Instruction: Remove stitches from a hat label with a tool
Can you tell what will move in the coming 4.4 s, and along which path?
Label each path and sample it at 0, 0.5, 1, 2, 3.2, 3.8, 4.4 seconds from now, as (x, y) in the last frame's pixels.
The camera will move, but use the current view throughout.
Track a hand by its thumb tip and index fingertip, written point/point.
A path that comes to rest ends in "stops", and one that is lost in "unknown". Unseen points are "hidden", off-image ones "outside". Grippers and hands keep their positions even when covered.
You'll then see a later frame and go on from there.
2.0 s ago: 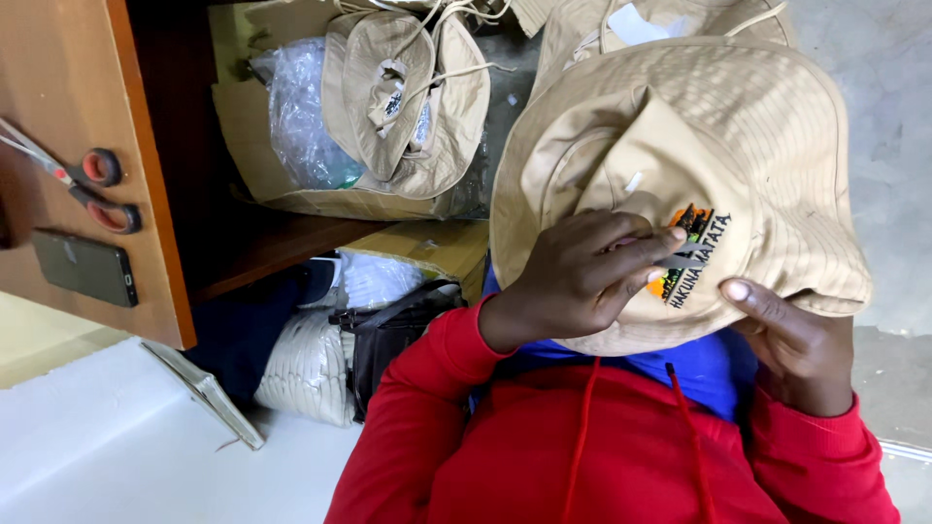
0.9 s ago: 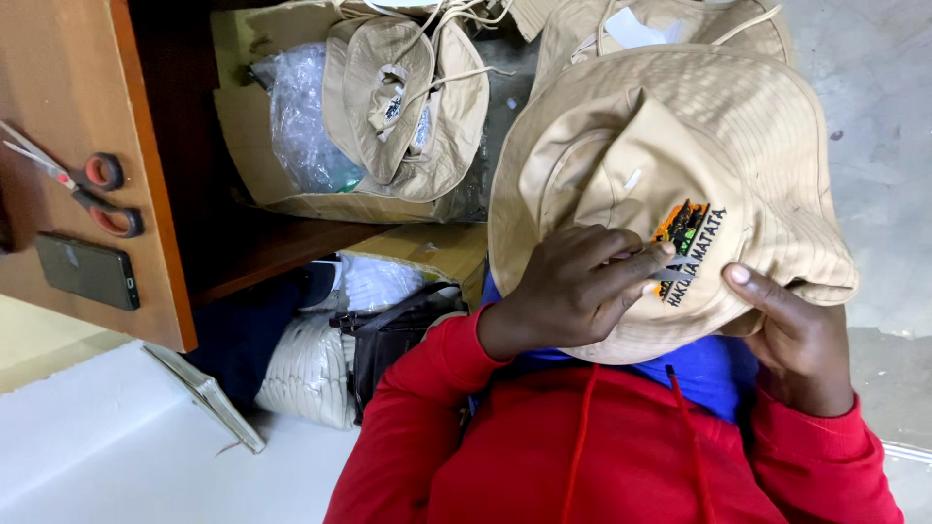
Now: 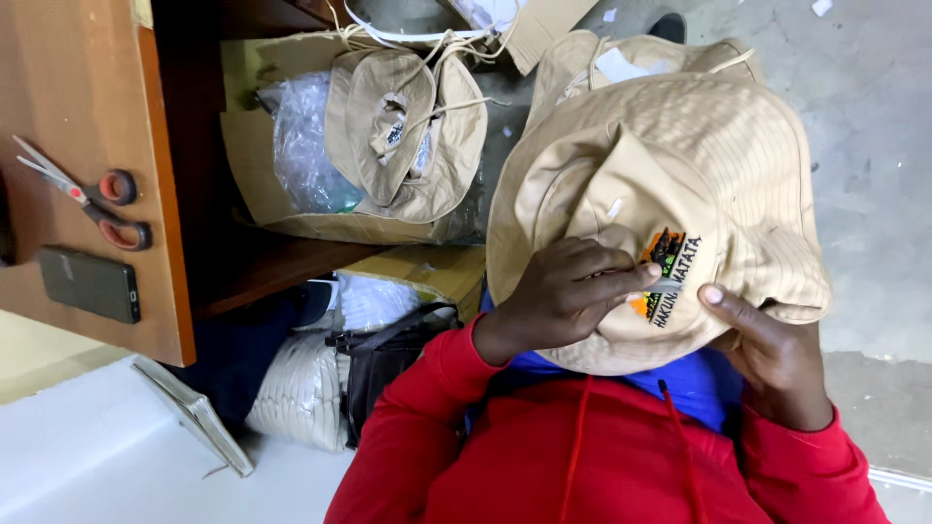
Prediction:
small metal thread snips: (652, 285) (583, 264) (605, 263) (645, 261) (655, 275) (664, 273) (653, 283)
left hand: (635, 289)/(656, 274) (616, 324)/(613, 238) (600, 328)/(615, 192) (632, 276)/(645, 236) (637, 274)/(673, 257) (649, 274)/(676, 258) (646, 287)/(666, 259)
right hand: (703, 291)/(713, 238) (703, 315)/(713, 293) (700, 288)/(714, 243) (726, 288)/(731, 231) (726, 304)/(729, 229) (726, 303)/(728, 231) (712, 312)/(736, 283)

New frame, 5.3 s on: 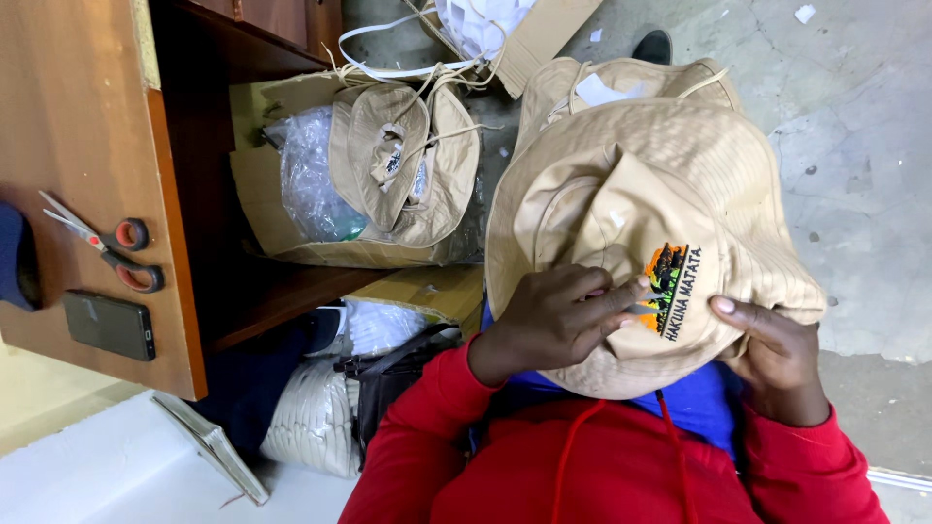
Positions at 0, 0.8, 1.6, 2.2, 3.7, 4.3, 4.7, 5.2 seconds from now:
left hand: (629, 315)/(647, 286) (634, 314)/(645, 283) (634, 313)/(648, 284) (627, 316)/(638, 286) (618, 318)/(640, 293) (615, 314)/(637, 290) (617, 315)/(637, 293) (605, 290)/(638, 293)
right hand: (715, 323)/(730, 300) (709, 332)/(723, 311) (714, 304)/(715, 247) (714, 318)/(730, 302) (723, 305)/(709, 295) (716, 304)/(699, 266) (718, 304)/(698, 274) (719, 332)/(722, 306)

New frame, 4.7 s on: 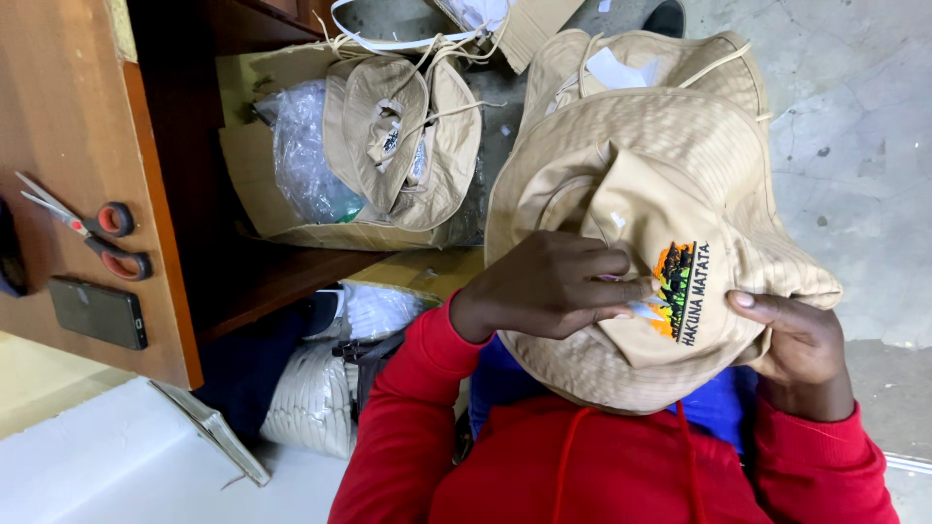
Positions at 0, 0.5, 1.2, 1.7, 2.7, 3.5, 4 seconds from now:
left hand: (630, 311)/(652, 289) (617, 284)/(653, 289) (621, 286)/(658, 292) (618, 290)/(652, 285) (635, 312)/(652, 284) (631, 306)/(657, 279) (644, 312)/(660, 281)
right hand: (735, 299)/(714, 267) (731, 325)/(735, 298) (725, 299)/(704, 250) (724, 308)/(707, 270) (719, 307)/(713, 245) (723, 306)/(710, 240) (726, 331)/(731, 312)

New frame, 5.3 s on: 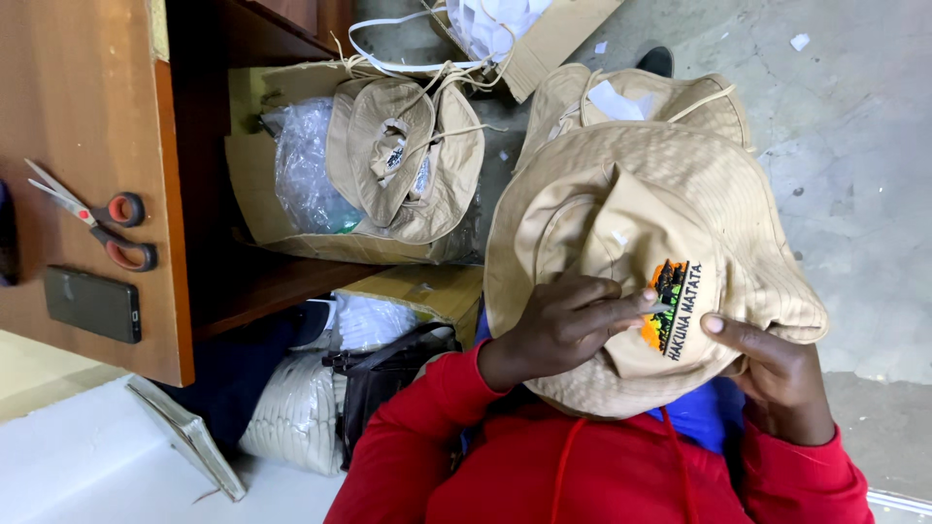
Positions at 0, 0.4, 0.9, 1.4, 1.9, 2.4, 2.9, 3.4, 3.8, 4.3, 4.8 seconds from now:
beige bucket hat with Hakuna Matata embroidery: (645, 266) (640, 268) (637, 265) (642, 267) (633, 258) (629, 260) (605, 254) (617, 249) (627, 241) (603, 255) (609, 261)
small metal thread snips: (641, 310) (638, 314) (641, 322) (645, 412) (643, 366) (641, 320) (608, 316) (598, 269) (629, 298) (618, 325) (625, 332)
left hand: (637, 316)/(648, 299) (637, 325)/(648, 295) (626, 317)/(655, 310) (635, 405)/(674, 386) (664, 354)/(684, 358) (657, 315)/(682, 303) (615, 310)/(641, 309) (608, 274)/(621, 269) (639, 294)/(668, 274) (625, 342)/(621, 288) (617, 340)/(637, 313)
right hand: (704, 320)/(695, 269) (702, 333)/(692, 266) (712, 327)/(698, 274) (700, 336)/(703, 298) (712, 349)/(702, 321) (695, 339)/(696, 307) (658, 315)/(652, 277) (678, 327)/(669, 287) (668, 352)/(672, 330) (689, 325)/(691, 274) (685, 329)/(695, 271)

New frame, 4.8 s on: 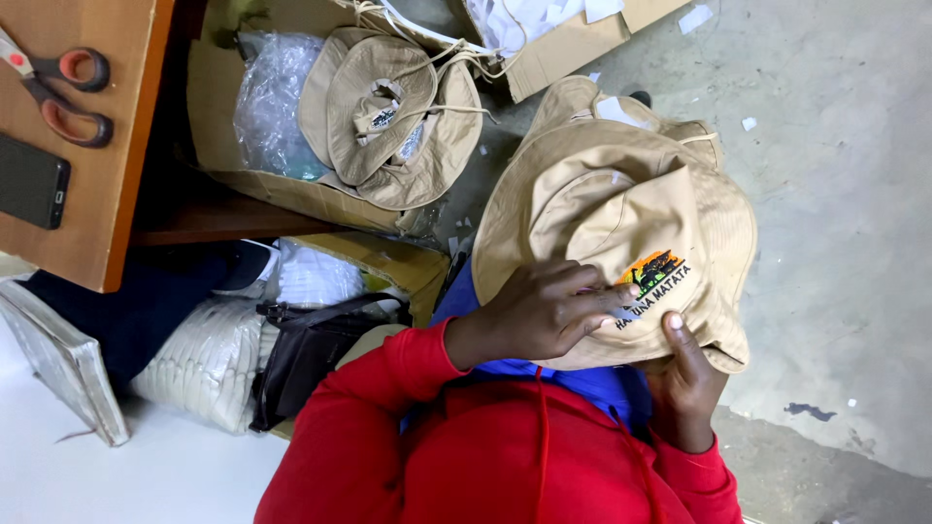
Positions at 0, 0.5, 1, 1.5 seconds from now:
right hand: (674, 313)/(687, 268) (672, 314)/(690, 268) (681, 319)/(708, 277) (675, 315)/(693, 271)

